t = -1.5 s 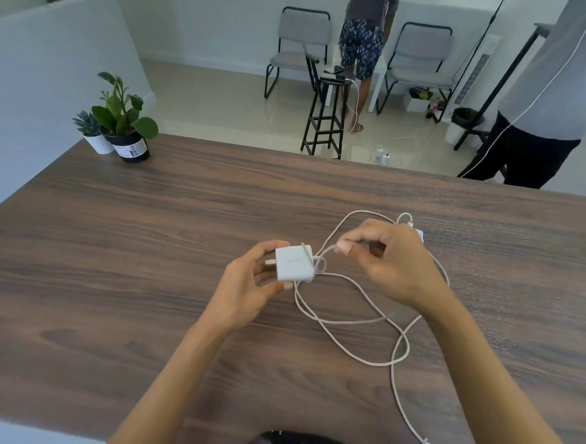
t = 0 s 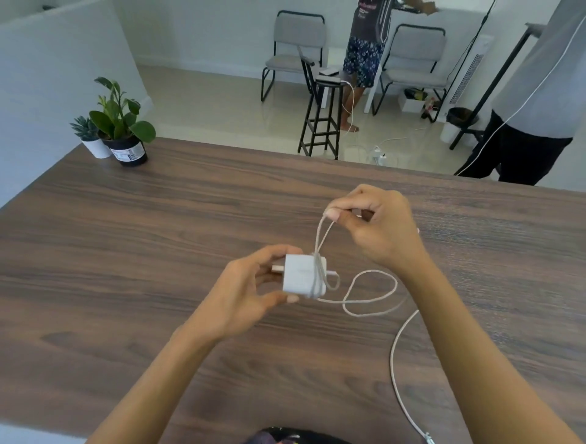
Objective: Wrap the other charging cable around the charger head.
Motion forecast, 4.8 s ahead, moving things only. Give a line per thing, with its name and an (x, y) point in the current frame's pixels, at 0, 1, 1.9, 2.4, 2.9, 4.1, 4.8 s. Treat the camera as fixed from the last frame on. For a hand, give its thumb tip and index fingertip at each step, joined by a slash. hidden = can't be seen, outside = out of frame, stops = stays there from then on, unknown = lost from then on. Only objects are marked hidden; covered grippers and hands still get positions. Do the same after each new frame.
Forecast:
white charger with cable: (305, 275) (292, 256) (318, 261) (277, 218) (323, 283) (308, 236) (298, 226)
left hand: (296, 301)/(299, 255) (286, 280)/(286, 235) (312, 293)/(309, 236) (279, 240)/(266, 201) (314, 305)/(319, 258) (302, 261)/(297, 216) (288, 246)/(281, 199)
right hand: (327, 212)/(322, 212) (320, 245)/(317, 244) (325, 272)/(325, 274) (300, 294)/(297, 296) (330, 227)/(330, 229) (335, 258)/(329, 263) (339, 247)/(338, 244)

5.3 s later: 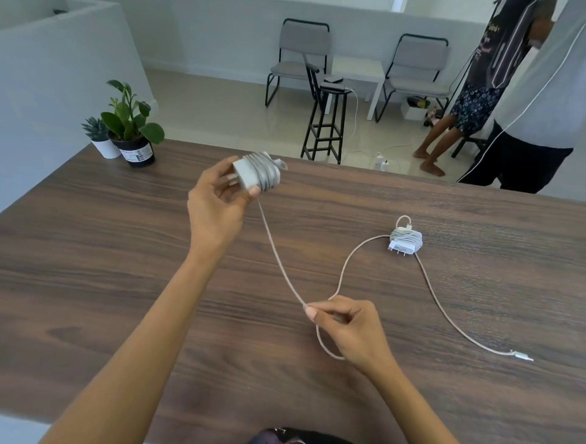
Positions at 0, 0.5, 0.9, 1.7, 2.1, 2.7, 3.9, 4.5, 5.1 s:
white charger with cable: (257, 171) (295, 226) (337, 276) (319, 222) (326, 262) (333, 263) (317, 262) (282, 216) (317, 265)
left hand: (257, 187)/(236, 162) (291, 244)/(282, 211) (327, 298)/(329, 252) (315, 243)/(303, 206) (316, 282)/(315, 241) (328, 287)/(318, 235) (307, 283)/(307, 239) (279, 233)/(266, 204) (307, 285)/(307, 243)
right hand: (307, 311)/(304, 308) (347, 246)/(344, 243) (353, 188)/(351, 180) (302, 332)/(297, 328) (332, 242)/(326, 242) (336, 242)/(336, 238) (341, 209)/(337, 207) (310, 293)/(308, 288) (344, 232)/(340, 231)

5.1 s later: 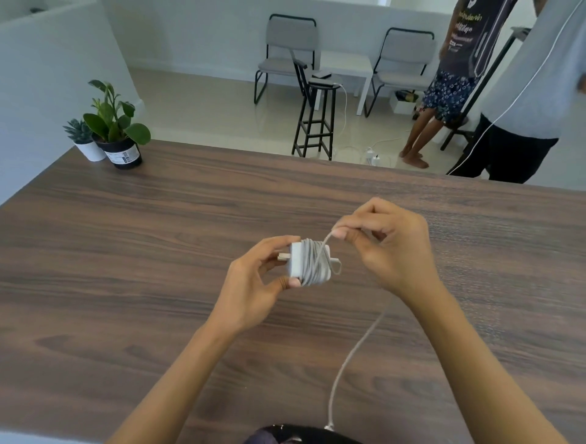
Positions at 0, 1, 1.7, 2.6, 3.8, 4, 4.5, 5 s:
white charger with cable: (309, 262) (276, 223) (317, 279) (287, 243) (312, 318) (313, 317) (310, 319) (305, 309)
left hand: (301, 283)/(299, 240) (271, 239)/(260, 212) (308, 298)/(306, 255) (282, 262)/(272, 230) (297, 336)/(307, 295) (301, 334)/(306, 294) (316, 334)/(304, 297) (309, 328)/(300, 290)
right hand: (335, 228)/(331, 227) (305, 295)/(304, 293) (330, 227)/(328, 230) (303, 287)/(301, 290) (320, 289)/(318, 279) (316, 290)/(319, 265) (315, 291)/(318, 271) (319, 292)/(320, 279)

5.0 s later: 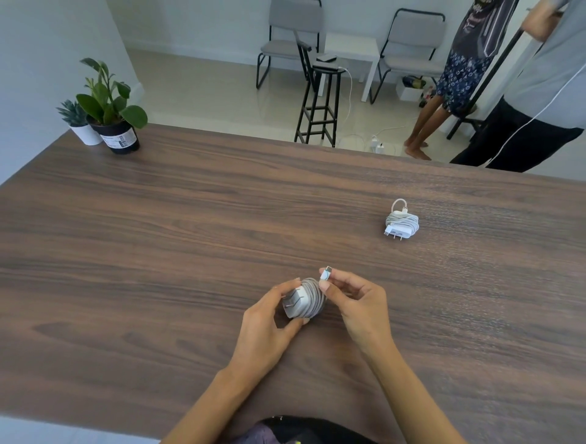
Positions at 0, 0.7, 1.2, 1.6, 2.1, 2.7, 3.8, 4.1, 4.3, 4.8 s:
white charger with cable: (305, 299) (303, 294) (296, 309) (295, 313) (293, 308) (292, 309) stops
left hand: (309, 319)/(300, 280) (306, 313)/(299, 290) (290, 292)/(297, 288) (292, 291)/(295, 291) (278, 293)/(285, 291) (269, 292)/(279, 287) (280, 289)/(285, 292) (282, 289)/(287, 290) (279, 289)/(285, 289) (278, 294)/(282, 293)
right hand: (320, 282)/(321, 270) (317, 280)/(317, 272) (309, 293)/(306, 287) (309, 291)/(307, 290) (303, 287)/(301, 288) (305, 285)/(303, 286) (303, 295)/(300, 289) (303, 298)/(298, 291) (304, 294)/(297, 291) (308, 293)/(300, 290)

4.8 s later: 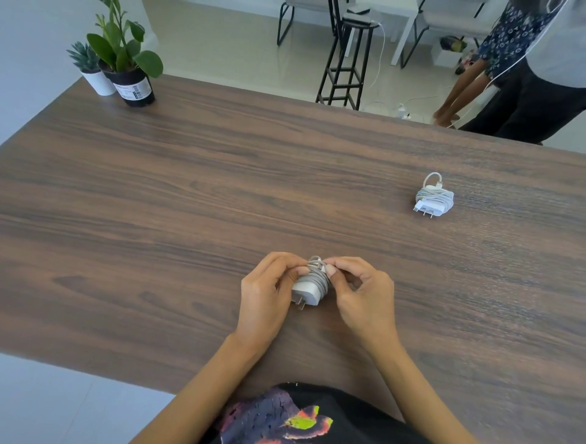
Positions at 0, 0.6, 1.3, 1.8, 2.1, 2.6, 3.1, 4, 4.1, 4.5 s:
white charger with cable: (310, 285) (304, 275) (299, 265) (299, 262) (302, 260) (305, 254) (307, 264) (310, 262) (309, 263) (306, 260)
left hand: (298, 265)/(302, 264) (302, 287)/(300, 254) (309, 272)/(311, 249) (309, 272)/(309, 256) (310, 264)/(309, 257) (298, 253)/(299, 253) (302, 262)/(302, 260) (305, 259)/(310, 256) (310, 262)/(311, 257) (297, 260)/(299, 260)
right hand: (329, 266)/(321, 262) (319, 266)/(316, 260) (318, 262)/(319, 254) (317, 264)/(316, 256) (317, 260)/(317, 252) (296, 282)/(316, 240) (307, 272)/(315, 247) (310, 275)/(310, 247) stops

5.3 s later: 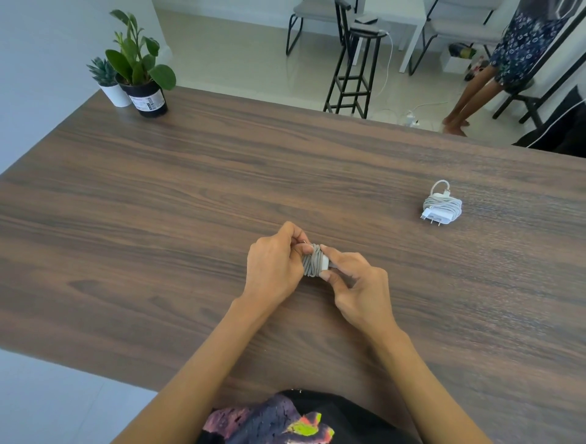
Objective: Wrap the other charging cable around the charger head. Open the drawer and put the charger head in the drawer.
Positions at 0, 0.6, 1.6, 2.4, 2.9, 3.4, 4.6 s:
white charger with cable: (314, 261) (324, 278) (382, 203) (382, 201) (382, 201) (382, 201) hidden
left hand: (302, 243)/(302, 244) (300, 286)/(302, 249) (372, 217)/(368, 188) (352, 237)/(344, 211) (357, 344)/(345, 301) outside (375, 372)/(402, 375)
right hand: (323, 273)/(321, 246) (352, 283)/(350, 253) (395, 218)/(406, 192) (397, 241)/(405, 219) (421, 357)/(440, 325) outside (382, 395)/(391, 384)

